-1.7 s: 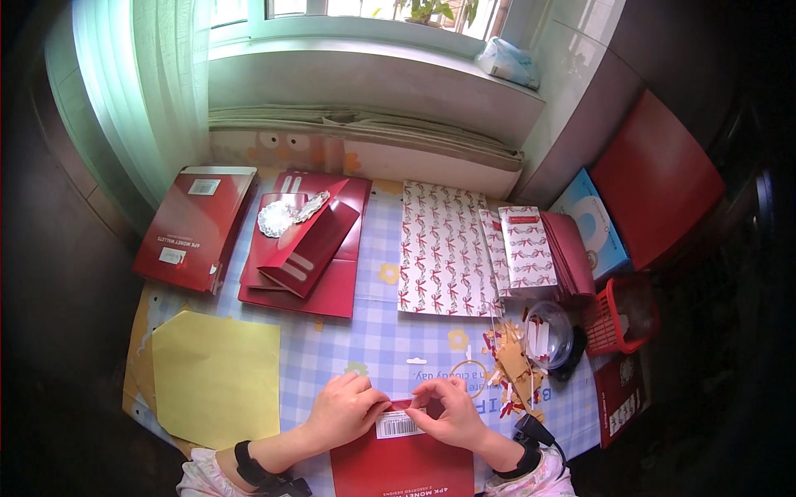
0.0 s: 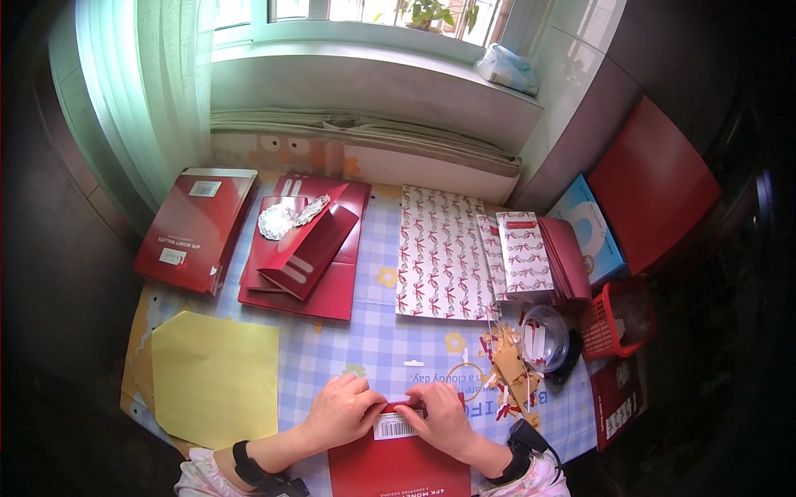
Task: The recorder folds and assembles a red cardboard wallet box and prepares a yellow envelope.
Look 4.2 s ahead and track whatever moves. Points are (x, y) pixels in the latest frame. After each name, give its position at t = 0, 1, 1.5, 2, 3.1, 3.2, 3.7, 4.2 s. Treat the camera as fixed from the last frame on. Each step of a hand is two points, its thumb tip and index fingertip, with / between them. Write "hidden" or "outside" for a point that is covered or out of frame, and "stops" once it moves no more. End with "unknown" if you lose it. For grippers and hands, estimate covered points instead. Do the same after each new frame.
left hand: (381, 408)/(379, 404) (381, 407)/(378, 403) (381, 407)/(377, 405) (379, 406)/(375, 403) (376, 403)/(373, 400) (375, 401)/(371, 398) (382, 410)/(370, 395) (380, 426)/(363, 391)
right hand: (398, 411)/(409, 395) (404, 401)/(417, 380) (409, 411)/(398, 403) (401, 408)/(399, 400) (401, 404)/(411, 401) (404, 403)/(414, 400) (432, 384)/(439, 380) (447, 365)/(450, 364)

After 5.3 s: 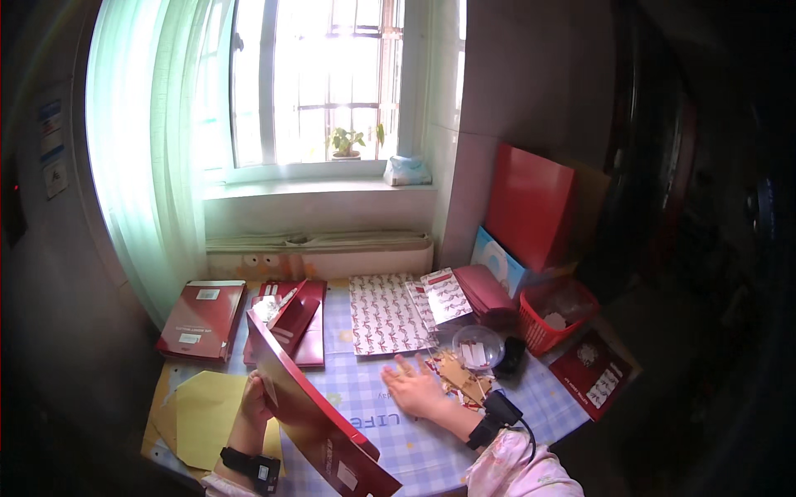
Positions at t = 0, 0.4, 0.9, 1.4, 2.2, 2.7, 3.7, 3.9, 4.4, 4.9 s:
red cardboard wallet box blank: (313, 416) (265, 352) (331, 383) (346, 409) (359, 415) (356, 385) (371, 418) stops
left hand: (250, 375)/(270, 385) (257, 361)/(272, 363) (281, 365)/(294, 361) (260, 360)/(307, 357) (302, 390)/(306, 387) (287, 378)/(288, 372) (325, 400)/(311, 380) (342, 419)/(322, 378) (346, 419)/(326, 373) (339, 414)/(334, 376)
right hand: (387, 392)/(381, 374) (380, 384)/(376, 369) (369, 408)/(339, 410) (395, 384)/(383, 372) (414, 365)/(411, 359) (423, 351)/(422, 342) (398, 382)/(389, 369) (400, 381)/(389, 374) (385, 396)/(391, 363) (390, 403)/(388, 363)

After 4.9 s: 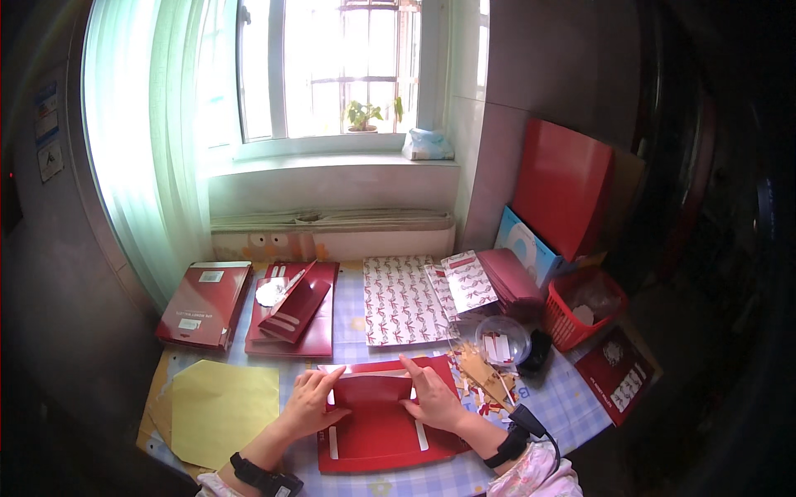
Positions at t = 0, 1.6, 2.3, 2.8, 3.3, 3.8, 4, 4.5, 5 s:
left hand: (348, 411)/(343, 370) (359, 433)/(361, 422) (364, 440)/(369, 408) (348, 438)/(352, 411) (352, 431)/(353, 421) (352, 419)/(350, 414) (351, 416)/(347, 409) (352, 409)/(345, 402) (354, 423)/(362, 417)
right hand: (404, 400)/(404, 357) (386, 431)/(390, 417) (386, 436)/(382, 412) (387, 432)/(388, 416) (385, 424)/(390, 419) (386, 417)/(391, 410) (385, 412)/(391, 402) (383, 407)/(391, 398) (386, 420)/(386, 414)

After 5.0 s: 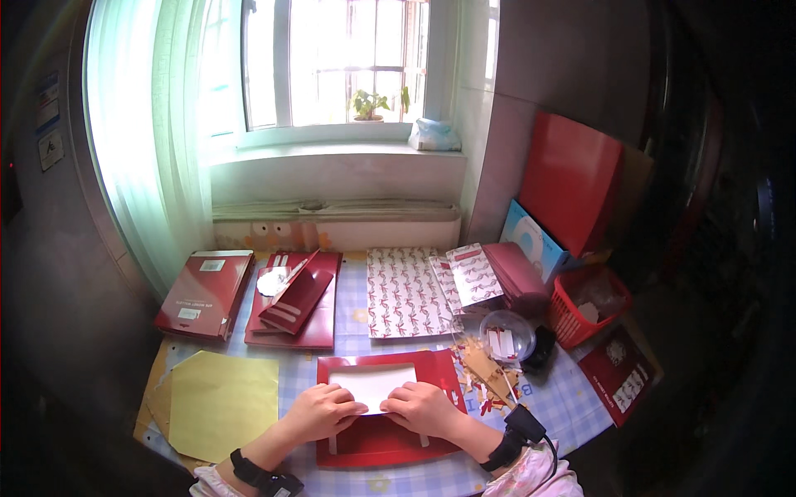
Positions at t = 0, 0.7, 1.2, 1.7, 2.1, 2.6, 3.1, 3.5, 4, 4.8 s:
left hand: (355, 416)/(363, 411) (359, 409)/(359, 398) (358, 404)/(360, 388) (351, 402)/(353, 391) (347, 407)/(355, 397) (343, 412)/(355, 407) (343, 412)/(352, 406) (344, 392)/(347, 378) (341, 395)/(336, 393) (347, 399)/(339, 394)
right hand: (387, 414)/(388, 408) (381, 407)/(386, 392) (383, 399)/(387, 387) (393, 396)/(392, 385) (397, 403)/(394, 394) (396, 407)/(395, 404) (404, 406)/(403, 402) (402, 392)/(399, 370) (406, 387)/(413, 382) (412, 391)/(404, 400)

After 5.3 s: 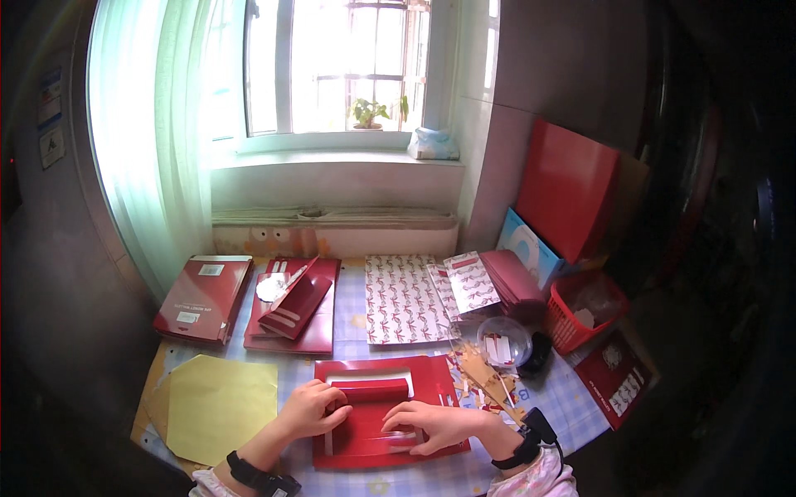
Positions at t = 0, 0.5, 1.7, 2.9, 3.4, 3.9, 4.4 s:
left hand: (350, 410)/(341, 404) (353, 412)/(346, 404) (352, 401)/(338, 381) (352, 404)/(351, 391) (354, 402)/(343, 390) (354, 400)/(337, 384) (352, 402)/(335, 385)
right hand: (412, 449)/(384, 427) (404, 422)/(389, 409) (391, 397)/(396, 374) (391, 399)/(403, 374) stops

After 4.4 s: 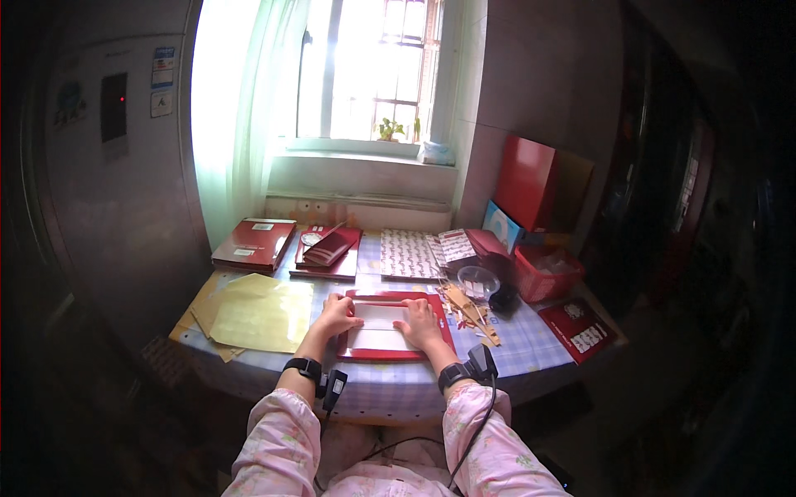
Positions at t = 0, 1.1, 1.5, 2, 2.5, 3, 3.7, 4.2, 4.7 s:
left hand: (364, 325)/(352, 313) (363, 326)/(342, 295) (363, 321)/(351, 307) (361, 322)/(358, 302) (362, 321)/(364, 303) (362, 319)/(362, 310) (360, 318)/(362, 315) stops
right hand: (394, 325)/(405, 301) (401, 323)/(409, 299) (402, 321)/(414, 296) (403, 324)/(403, 300) (396, 323)/(390, 303) (396, 319)/(394, 307) (394, 317)/(393, 315) (393, 321)/(394, 320) (393, 323)/(391, 322)

